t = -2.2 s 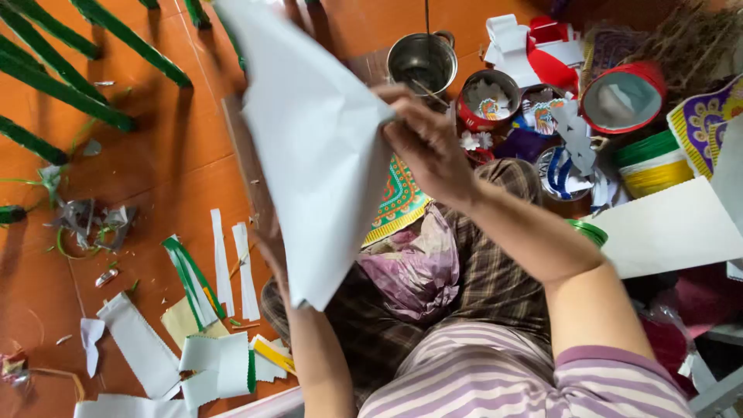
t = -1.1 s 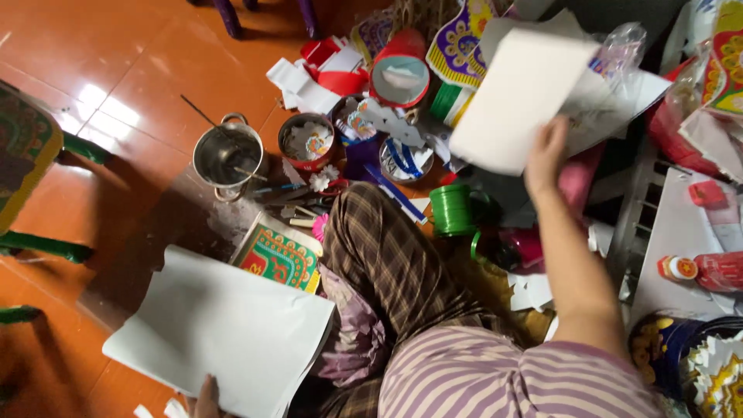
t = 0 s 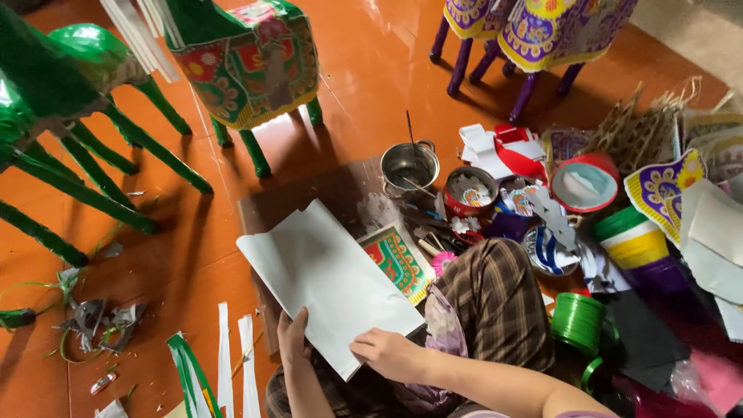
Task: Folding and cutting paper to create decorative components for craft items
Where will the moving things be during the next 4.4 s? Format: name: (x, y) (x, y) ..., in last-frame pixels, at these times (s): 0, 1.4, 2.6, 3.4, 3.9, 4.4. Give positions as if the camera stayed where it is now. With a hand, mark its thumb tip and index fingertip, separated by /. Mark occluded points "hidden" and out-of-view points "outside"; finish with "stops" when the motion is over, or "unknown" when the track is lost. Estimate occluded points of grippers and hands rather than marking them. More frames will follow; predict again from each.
large white paper sheet with green reverse: (329, 282) (320, 281) (244, 291) (323, 278) hidden hidden
folded stack of white and green paper sheets: (329, 282) (319, 282) (245, 290) (329, 263) (641, 158) (708, 191)
left hand: (302, 310)/(296, 304) (289, 302)/(298, 296) (245, 378)/(219, 356) (258, 338)/(264, 325) unknown
right hand: (365, 357)/(351, 350) (365, 353)/(368, 347) (384, 263)/(376, 243) (392, 255)/(380, 243) (660, 213)/(664, 205) (620, 227)/(614, 218)

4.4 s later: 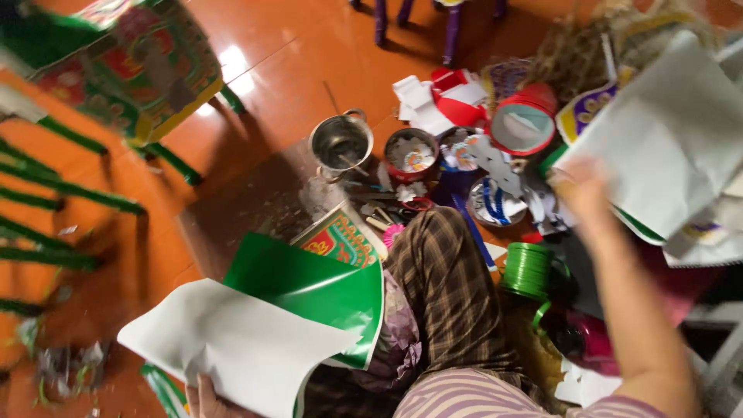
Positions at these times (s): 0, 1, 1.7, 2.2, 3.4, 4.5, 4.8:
large white paper sheet with green reverse: hidden (266, 334) (343, 289) (386, 329) (338, 302) (215, 269) (275, 254)
folded stack of white and green paper sheets: (662, 139) (608, 183) stops
right hand: (582, 181)/(576, 170) (328, 332)/(316, 330) (399, 264)/(394, 238) (469, 328)/(465, 320) (465, 205)/(462, 216) (332, 207)/(335, 205) (368, 246)/(379, 241)

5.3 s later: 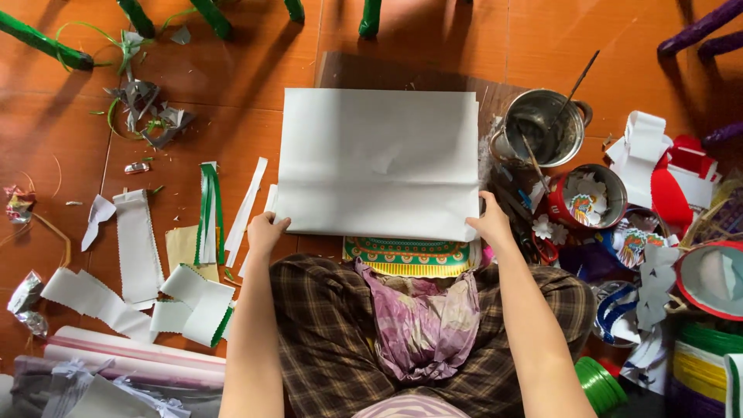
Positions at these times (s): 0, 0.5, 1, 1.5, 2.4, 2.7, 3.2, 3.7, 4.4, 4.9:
left hand: (290, 222)/(280, 220) (336, 210)/(326, 179) (391, 217)/(383, 194) (393, 221)/(384, 196) (393, 223)/(384, 196) (393, 222)/(384, 195) (393, 224)/(384, 197) (399, 234)/(384, 197) (398, 241)/(384, 194) (391, 242)/(382, 198)
right hand: (467, 218)/(481, 193) (461, 225)/(477, 179) (462, 226)/(462, 192) (466, 226)/(466, 194) (467, 228)/(468, 194) (466, 229)/(468, 194) (464, 231)/(466, 197) (466, 229)/(468, 196) (466, 246)/(476, 197) (405, 195)/(398, 183)

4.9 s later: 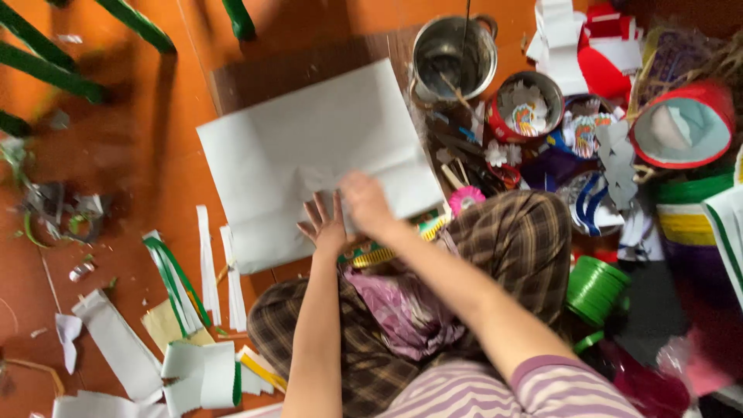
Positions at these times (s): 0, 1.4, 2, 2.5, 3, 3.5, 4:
large white paper sheet with green reverse: (316, 160) (320, 161) (318, 157) (330, 181) (342, 185) (337, 183) (303, 161)
left hand: (363, 235)/(335, 197) (278, 259)/(263, 227) (260, 272)/(260, 225) (236, 248)/(248, 232) (235, 205)/(234, 203) (229, 200)/(232, 206) (139, 196)/(137, 202)
right hand: (352, 189)/(340, 180) (407, 167)/(412, 143) (407, 160)/(411, 144) (419, 134)/(421, 130) (431, 136)/(435, 133) (421, 130)/(431, 130) (442, 68)/(449, 66)

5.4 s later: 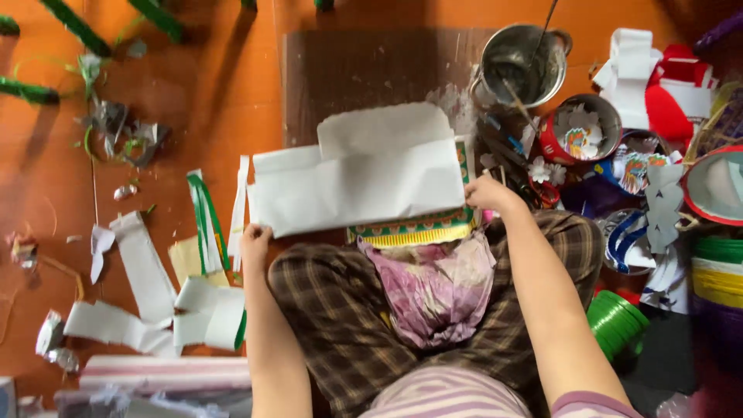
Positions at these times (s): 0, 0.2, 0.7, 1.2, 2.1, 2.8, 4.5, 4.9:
large white paper sheet with green reverse: (358, 186) (357, 186) (353, 185) (351, 180) (374, 145) (368, 147) (367, 151) (370, 153)
green patterned decorative paper with yellow fringe: (383, 128) (383, 128) (377, 118) (562, 99) (643, 158) (661, 162) stops
left hand: (269, 226)/(265, 226) (269, 225)/(265, 225) (264, 224)/(262, 223) (263, 214)/(259, 216) (278, 177)/(275, 177) (279, 193)/(276, 194) (380, 185)/(377, 159) (386, 189)/(385, 166)
right hand: (470, 197)/(466, 200) (460, 153)/(460, 154) (438, 113)/(439, 106) (680, 94)/(687, 92) (559, 173)/(563, 169) (468, 153)/(475, 150) (463, 158)/(460, 144) (467, 160)/(464, 144)

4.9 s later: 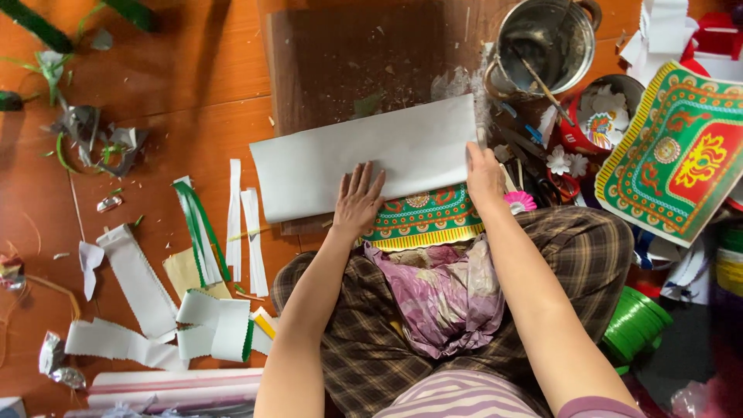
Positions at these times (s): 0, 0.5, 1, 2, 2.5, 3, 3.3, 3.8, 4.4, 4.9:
large white paper sheet with green reverse: (366, 158) (365, 159) (363, 161) (373, 160) (373, 157) (375, 159) (376, 158) (368, 153) (372, 159) (367, 178)
left hand: (384, 196)/(383, 171) (385, 196)/(385, 172) (386, 195)/(386, 171) (373, 202)/(371, 165) (310, 215)/(304, 179) (297, 220)/(301, 180) (292, 219)/(300, 179) (351, 200)/(355, 171) (386, 196)/(388, 176) (351, 206)/(360, 202)
right hand: (470, 161)/(467, 144) (476, 166)/(469, 149) (475, 169)/(468, 149) (445, 182)/(451, 154) (439, 185)/(443, 161) (442, 184)/(446, 159) (439, 185)/(444, 158) (427, 183)/(435, 148) (432, 177)/(432, 151) (474, 181)/(463, 174)

